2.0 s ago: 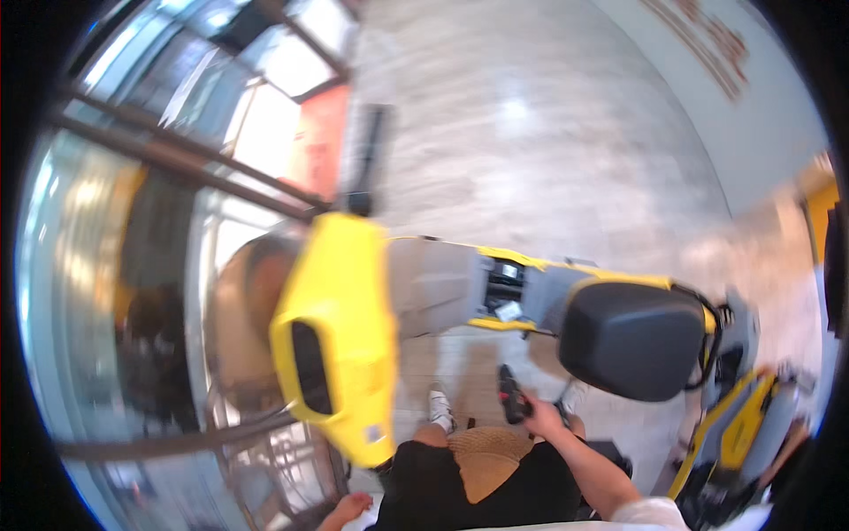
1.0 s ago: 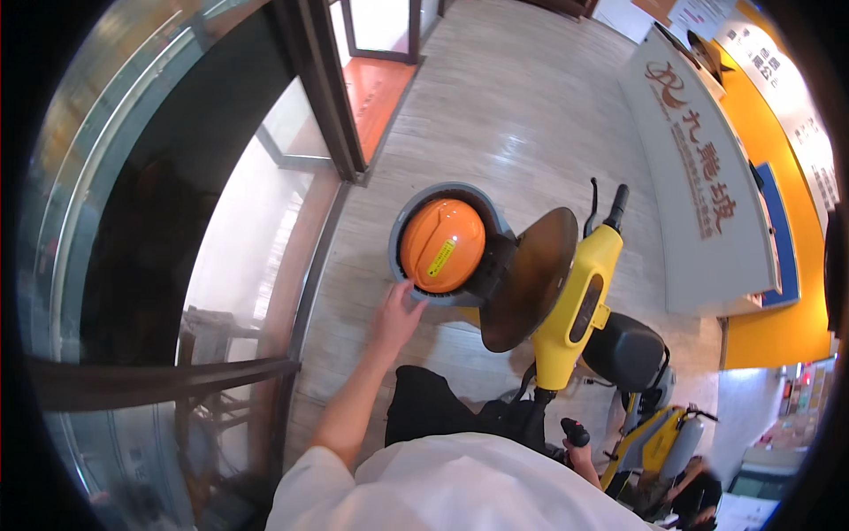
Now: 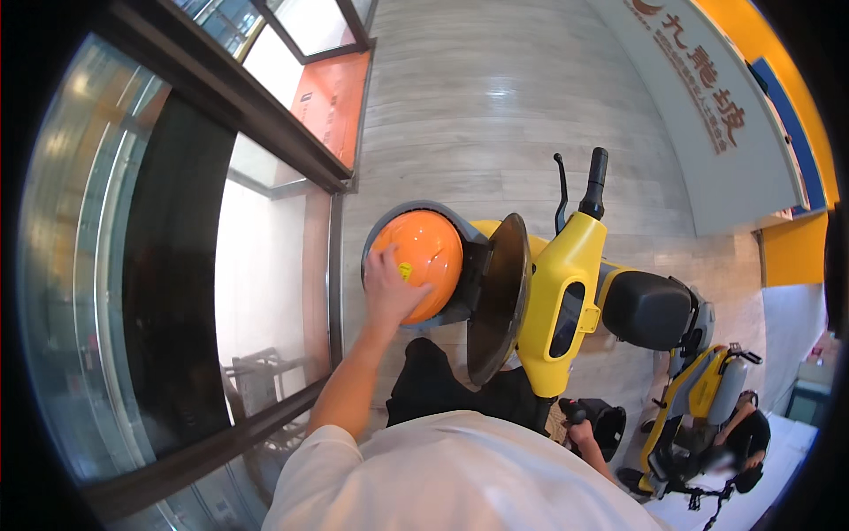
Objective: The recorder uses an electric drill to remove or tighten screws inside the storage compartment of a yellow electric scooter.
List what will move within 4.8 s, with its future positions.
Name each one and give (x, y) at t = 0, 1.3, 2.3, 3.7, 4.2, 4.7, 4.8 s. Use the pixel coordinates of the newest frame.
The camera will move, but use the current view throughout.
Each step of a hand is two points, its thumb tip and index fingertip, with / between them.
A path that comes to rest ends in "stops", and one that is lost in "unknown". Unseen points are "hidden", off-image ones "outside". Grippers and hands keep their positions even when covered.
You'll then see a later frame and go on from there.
black cordless drill: (574, 413) (467, 452) (454, 445) (476, 461) (483, 455) (476, 445) (468, 443)
orange helmet: (417, 264) (280, 264) (301, 275) (418, 268) stops
left hand: (421, 282)/(396, 246) (294, 235)/(311, 229) (320, 258)/(334, 261) (426, 291)/(411, 251) (439, 280)/(415, 240) (422, 287)/(416, 242) (415, 286)/(419, 242)
right hand: (563, 424)/(567, 426) (452, 456)/(456, 458) (437, 450)/(444, 453) (460, 466)/(464, 468) (469, 463)/(472, 465) (458, 449)/(462, 452) (450, 446)/(455, 449)

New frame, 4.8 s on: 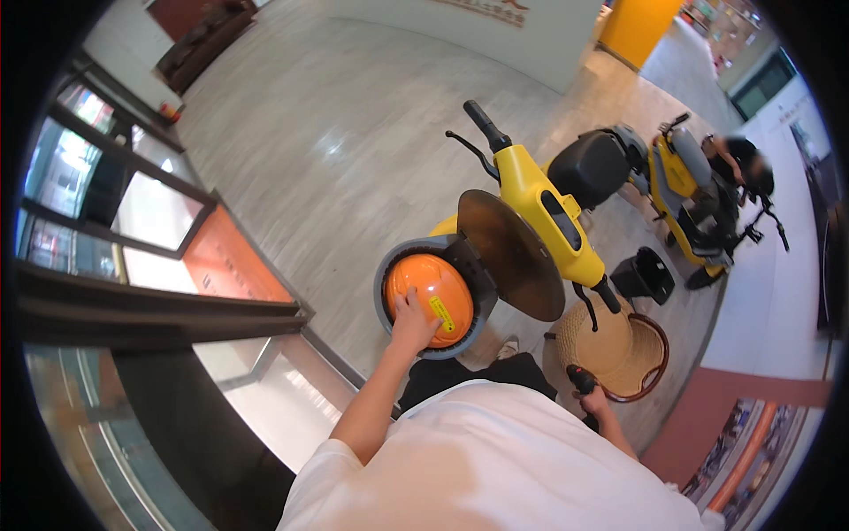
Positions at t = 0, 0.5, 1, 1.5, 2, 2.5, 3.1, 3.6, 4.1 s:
black cordless drill: (581, 380) (540, 402) (532, 420) (543, 410) (544, 401) (544, 399) (505, 376) (465, 327) (461, 313)
orange helmet: (428, 300) (430, 299) (429, 300) (430, 301) (429, 301) (434, 301) (320, 254) hidden hidden
left hand: (438, 318)/(409, 286) (429, 318)/(460, 291) (432, 326)/(460, 293) (430, 325)/(458, 293) (427, 329)/(459, 300) (433, 318)/(460, 307) (297, 221)/(322, 214) unknown
right hand: (573, 395)/(578, 393) (530, 418)/(538, 420) (519, 435)/(527, 438) (531, 425)/(538, 428) (534, 417)/(542, 420) (534, 414)/(541, 416) (486, 392)/(500, 388) (473, 346)/(484, 330) (472, 337)/(484, 320)

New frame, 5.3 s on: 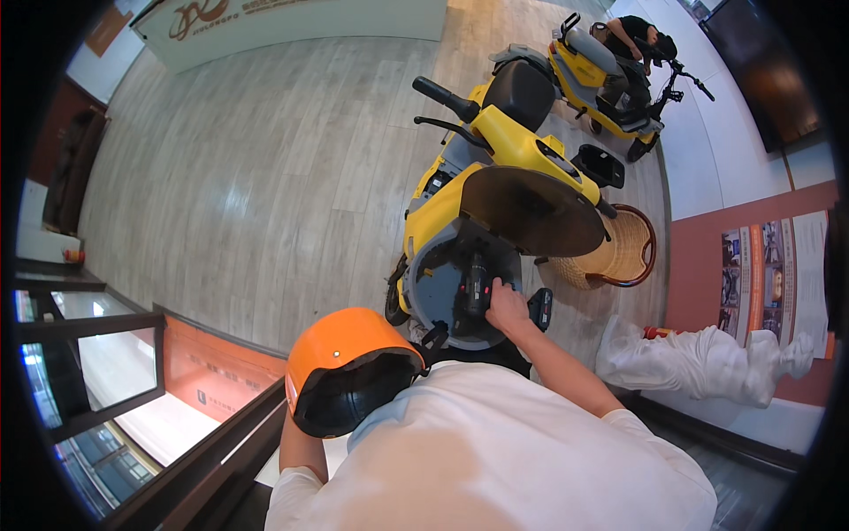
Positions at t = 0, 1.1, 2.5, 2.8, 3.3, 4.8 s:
black cordless drill: (475, 289) (469, 300) (628, 338) (638, 350) (645, 371) (662, 260)
orange helmet: hidden hidden (593, 308) (632, 274) (603, 243) (592, 245)
right hand: (496, 308)/(501, 288) (498, 303)/(494, 272) (634, 348)/(634, 339) (639, 362)/(641, 356) (647, 379)/(648, 374) (665, 271)/(666, 264)

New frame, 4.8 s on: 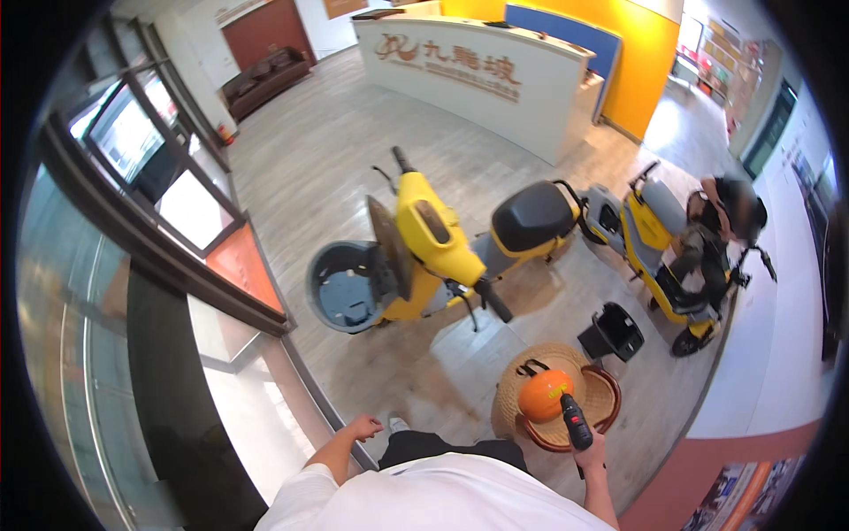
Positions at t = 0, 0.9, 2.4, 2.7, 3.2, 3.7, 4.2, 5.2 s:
black cordless drill: (577, 423) (395, 341) (290, 308) (280, 302) (284, 317) (294, 292) (335, 289) (349, 297)
left hand: (383, 429)/(378, 427) (294, 331)/(296, 331) (345, 256)/(348, 254) (346, 251)/(348, 251) (343, 250)/(347, 251) (347, 257)/(348, 257) (375, 291)/(368, 296) (384, 292)/(386, 301)
right hand: (573, 438)/(581, 432) (378, 360)/(385, 362) (284, 304)/(293, 294) (270, 293)/(283, 289) (268, 303)/(281, 300) (289, 279)/(297, 273) (337, 277)/(339, 273) (345, 287)/(350, 282)

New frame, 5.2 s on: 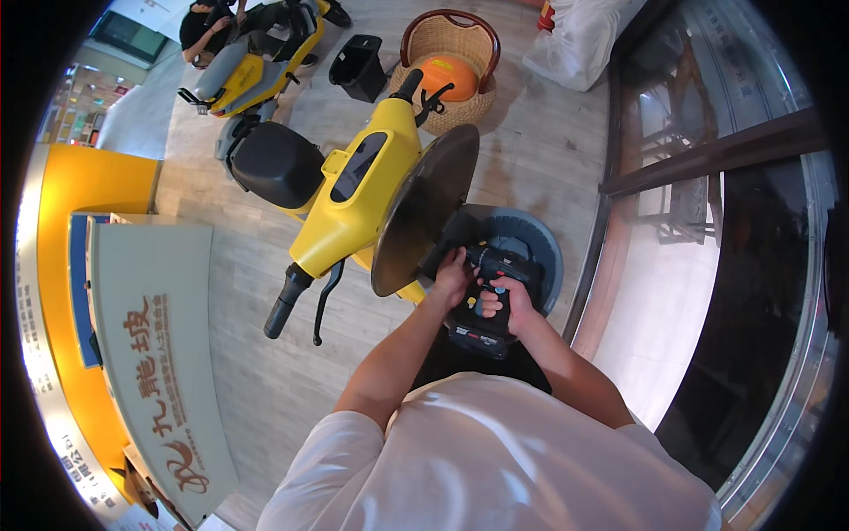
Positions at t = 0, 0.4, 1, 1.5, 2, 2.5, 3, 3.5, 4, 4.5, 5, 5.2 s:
black cordless drill: (504, 268) (508, 268) (508, 266) (509, 261) (510, 264) (510, 267) (508, 267) (511, 267) (507, 267) (516, 270) (537, 267) (538, 271)
left hand: (460, 249)/(466, 246) (450, 278)/(457, 276) (445, 295)/(446, 292) (440, 276)/(440, 269) (443, 257)/(450, 252) (447, 258)/(455, 255) (445, 246)/(452, 248) stops
right hand: (495, 283)/(484, 283) (492, 280)/(487, 285) (494, 277)/(488, 283) (495, 273)/(490, 281) (497, 279)/(489, 286) (497, 281)/(488, 287) (497, 283)/(485, 287) (498, 283)/(489, 288) (496, 284)/(483, 286) (503, 286)/(492, 289) (528, 285)/(518, 286) (530, 286)/(519, 288)

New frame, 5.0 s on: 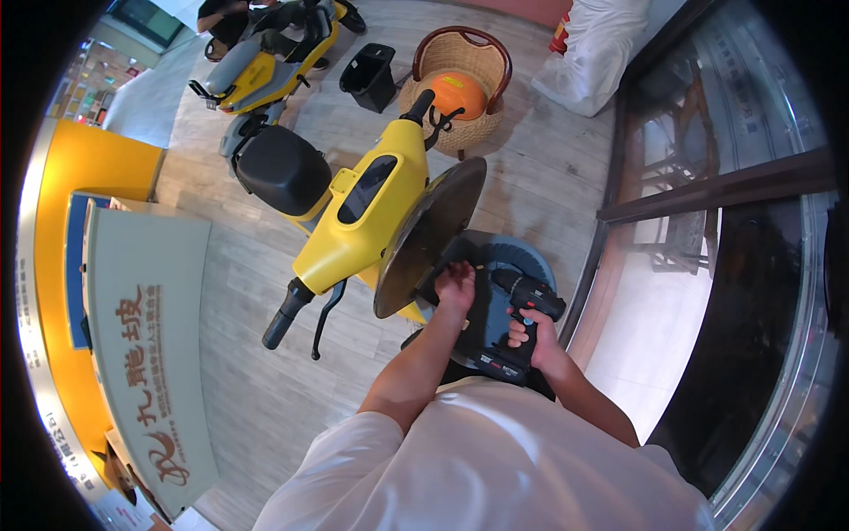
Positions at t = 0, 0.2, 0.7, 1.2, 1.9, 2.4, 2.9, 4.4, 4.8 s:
black cordless drill: (533, 295) (534, 298) (538, 293) (538, 293) (538, 293) (536, 293) (507, 299) (497, 303) (500, 301)
left hand: (442, 267)/(450, 264) (446, 267)/(453, 265) (449, 266)/(453, 261) (446, 265)/(456, 264) (445, 268)/(454, 265) (466, 291)/(472, 291) (418, 302)/(429, 312) stops

